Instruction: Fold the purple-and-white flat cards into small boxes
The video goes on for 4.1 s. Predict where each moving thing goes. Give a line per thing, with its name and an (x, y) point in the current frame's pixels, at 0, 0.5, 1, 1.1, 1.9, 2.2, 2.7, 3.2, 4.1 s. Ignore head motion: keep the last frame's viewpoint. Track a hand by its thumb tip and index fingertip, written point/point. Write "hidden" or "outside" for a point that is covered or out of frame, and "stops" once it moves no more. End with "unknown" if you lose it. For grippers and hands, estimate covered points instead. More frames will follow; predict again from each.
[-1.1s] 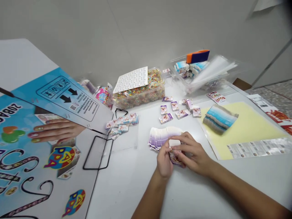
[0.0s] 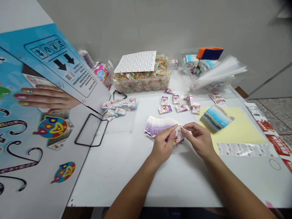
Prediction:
purple-and-white card box: (176, 135) (178, 135) (178, 134) (176, 134) (167, 104) stops
left hand: (175, 132)/(180, 125) (176, 132)/(180, 127) (174, 132)/(178, 124) (173, 131)/(177, 125) (170, 130)/(167, 124) (170, 130)/(167, 126) (167, 127)/(166, 126) (176, 128)/(175, 132) (184, 141)/(181, 140)
right hand: (181, 130)/(182, 130) (187, 126)/(186, 128) (182, 130)/(184, 133) (181, 130)/(182, 132) (181, 130)/(182, 125) (178, 142)/(177, 127) (179, 143)/(178, 129) (173, 148)/(175, 129) (176, 145)/(176, 137)

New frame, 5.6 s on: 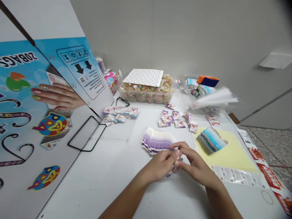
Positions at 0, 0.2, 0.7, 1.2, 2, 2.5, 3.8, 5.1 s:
purple-and-white card box: (175, 159) (178, 161) (170, 160) (169, 160) (170, 161) (170, 162) (177, 123) (177, 123)
left hand: (180, 151)/(179, 168) (181, 151)/(183, 173) (169, 148)/(176, 164) (163, 137)/(178, 159) (165, 139)/(178, 145) (168, 139)/(181, 147) (160, 138)/(166, 140) (183, 157)/(183, 153)
right hand: (176, 163)/(175, 162) (177, 162)/(179, 164) (173, 157)/(170, 155) (173, 152)/(172, 158) (173, 151)/(174, 151) (176, 152)/(175, 156) (178, 153)/(179, 140) (174, 171)/(178, 142)

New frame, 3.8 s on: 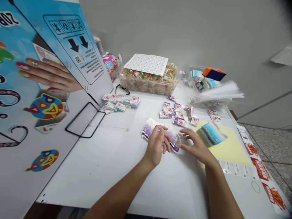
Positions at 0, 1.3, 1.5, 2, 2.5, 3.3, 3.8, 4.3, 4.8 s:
purple-and-white card box: (176, 144) (180, 146) (175, 153) (177, 171) (184, 163) (171, 152) (172, 152) (171, 152) (173, 151)
left hand: (163, 128)/(168, 131) (185, 148)/(185, 145) (184, 155)/(185, 154) (181, 179)/(176, 188) (185, 146)/(190, 158) (172, 140)/(177, 150) (169, 132)/(180, 150) (169, 131)/(179, 149) (174, 134)/(178, 138)
right hand: (178, 144)/(180, 132) (174, 161)/(181, 133) (174, 164)/(178, 136) (186, 171)/(182, 167) (184, 153)/(190, 157) (175, 146)/(174, 148) (174, 142)/(171, 139) (174, 141)/(174, 145) (175, 142)/(175, 145)

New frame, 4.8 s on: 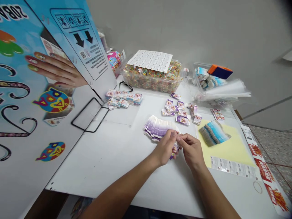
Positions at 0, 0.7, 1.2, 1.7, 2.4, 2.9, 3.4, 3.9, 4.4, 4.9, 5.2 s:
purple-and-white card box: (175, 148) (183, 138) (185, 116) stops
purple-and-white card box: hidden hidden (178, 139) (177, 140) (177, 143) (177, 142) (177, 141) (177, 142) (177, 143) (180, 154) (180, 144)
left hand: (176, 131)/(180, 135) (178, 135)/(178, 132) (164, 129)/(165, 126) (166, 130)/(167, 128) (174, 136)/(173, 135) (177, 131)/(176, 137) (184, 141)/(181, 145) (193, 155)/(182, 148) (190, 155)/(179, 148) (181, 142)/(182, 165) (180, 138)/(182, 157)
right hand: (176, 139)/(177, 142) (186, 131)/(187, 128) (176, 149)/(177, 129) (174, 145)/(176, 131) (175, 152)/(179, 137) (178, 146)/(187, 131) (175, 148)/(181, 142) (172, 152)/(179, 144) (175, 153)/(173, 151) (177, 162)/(175, 168) (178, 150)/(175, 153)

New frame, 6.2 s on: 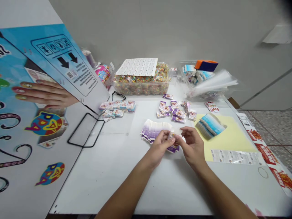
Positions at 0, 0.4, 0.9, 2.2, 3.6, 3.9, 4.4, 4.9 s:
purple-and-white card box: (173, 140) (174, 137) (177, 140) (163, 108) stops
purple-and-white card box: hidden hidden hidden (177, 141) (170, 156) (179, 151) (170, 150) (166, 150)
left hand: (176, 136)/(174, 134) (174, 134)/(178, 130) (173, 136)/(176, 129) (162, 130)/(159, 128) (182, 157)/(180, 167) (183, 145)/(187, 152) (168, 132)/(177, 151) (168, 139)/(176, 152)
right hand: (176, 135)/(180, 129) (179, 135)/(178, 134) (181, 132)/(180, 134) (174, 148)/(175, 136) (177, 165)/(175, 161) (185, 153)/(185, 155) (174, 148)/(174, 143) (172, 143)/(168, 147)

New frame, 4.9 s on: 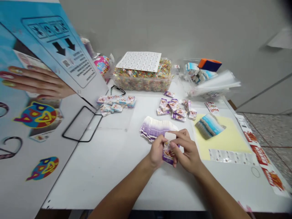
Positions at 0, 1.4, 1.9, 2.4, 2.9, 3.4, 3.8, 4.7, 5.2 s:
purple-and-white card box: (169, 149) (183, 144) (176, 143) (177, 142) (171, 136) (180, 113) stops
purple-and-white card box: hidden hidden hidden hidden hidden (177, 141) (178, 139) (174, 145) (173, 153)
left hand: (170, 138)/(178, 151) (180, 134)/(181, 142) (178, 133)/(180, 141) (178, 133)/(179, 141) (169, 127)/(168, 140) (166, 127)/(167, 129) (168, 128)/(168, 131) (184, 144)/(181, 152) (180, 148)/(177, 160)
right hand: (175, 142)/(170, 146) (181, 134)/(182, 135) (181, 135)/(181, 139) (181, 134)/(181, 140) (172, 137)/(169, 130) (187, 129)/(188, 123) (176, 146)/(175, 128) (168, 157)/(175, 134) (180, 152)/(180, 145)

